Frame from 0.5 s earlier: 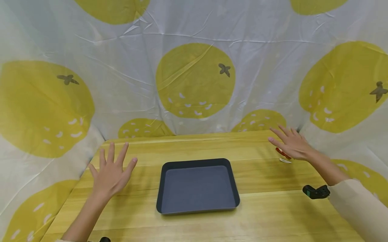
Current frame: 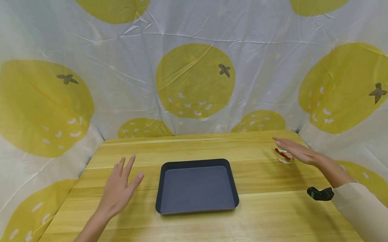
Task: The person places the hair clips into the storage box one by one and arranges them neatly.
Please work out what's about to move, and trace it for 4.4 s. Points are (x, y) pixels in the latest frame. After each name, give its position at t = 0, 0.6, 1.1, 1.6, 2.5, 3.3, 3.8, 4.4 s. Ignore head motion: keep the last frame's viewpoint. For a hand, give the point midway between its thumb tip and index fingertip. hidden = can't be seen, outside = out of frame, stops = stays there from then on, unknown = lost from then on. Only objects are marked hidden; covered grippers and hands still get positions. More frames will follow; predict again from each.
white hair clip: (284, 161) (284, 161) (284, 161) (284, 163) (284, 165) (278, 159) (266, 155) (250, 154)
left hand: (134, 165) (144, 183) (155, 196) (158, 200) stops
right hand: (272, 141) (271, 144) (272, 159) (272, 161) (275, 163) (269, 155) (260, 151) (243, 150)

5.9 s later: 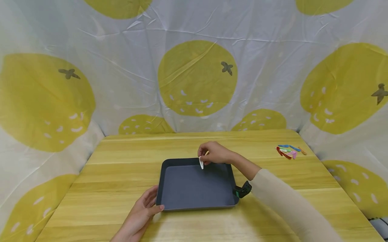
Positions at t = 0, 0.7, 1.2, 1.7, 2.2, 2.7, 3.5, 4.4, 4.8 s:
white hair clip: (201, 163) (181, 171) (171, 178) (164, 182) stops
right hand: (195, 160) (175, 168) (166, 174) (161, 178) (161, 176) (164, 174) (187, 164) (220, 149) (234, 142)

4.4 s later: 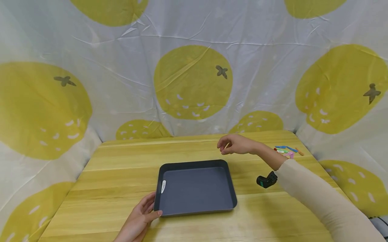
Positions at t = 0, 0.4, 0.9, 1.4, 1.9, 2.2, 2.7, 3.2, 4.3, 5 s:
red hair clip: (276, 153) (276, 153) (276, 153) (276, 153) (276, 153) (276, 153) (276, 152) (274, 149) (267, 142) (247, 140)
right hand: (216, 152) (231, 144) (247, 139) (264, 141) (270, 145) (271, 147) (272, 151) (270, 147) (262, 139) (244, 139)

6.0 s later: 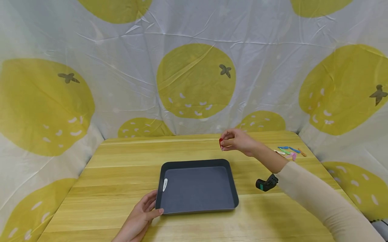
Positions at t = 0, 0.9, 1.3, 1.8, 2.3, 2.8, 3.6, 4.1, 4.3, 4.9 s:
red hair clip: (221, 144) (187, 164) (176, 174) (171, 183) (170, 185) stops
right hand: (217, 143) (182, 161) (172, 173) (167, 182) (166, 183) (169, 181) (189, 169) (207, 158) (214, 155) (240, 150)

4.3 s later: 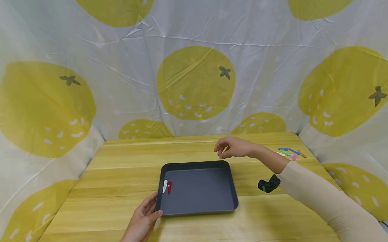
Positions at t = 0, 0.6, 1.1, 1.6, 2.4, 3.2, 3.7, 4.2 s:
red hair clip: (280, 157) (280, 157) (280, 157) (280, 157) (278, 155) (275, 155) (272, 151) (265, 149)
right hand: (214, 156) (240, 151) (262, 149) (275, 151) (276, 157) (272, 157) (268, 153) (261, 151)

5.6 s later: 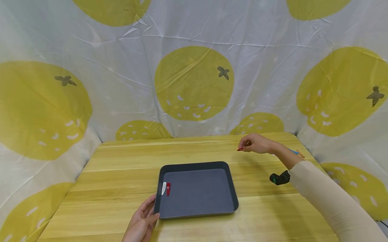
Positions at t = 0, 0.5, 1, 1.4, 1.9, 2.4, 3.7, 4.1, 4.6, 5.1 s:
red hair clip: (241, 149) (232, 152) (226, 154) (222, 156) (217, 160) (211, 162) (193, 174) (184, 179) (175, 187) (173, 191)
right hand: (238, 150) (229, 154) (223, 155) (219, 158) (213, 161) (207, 163) (188, 176) (180, 181) (170, 187) (169, 191)

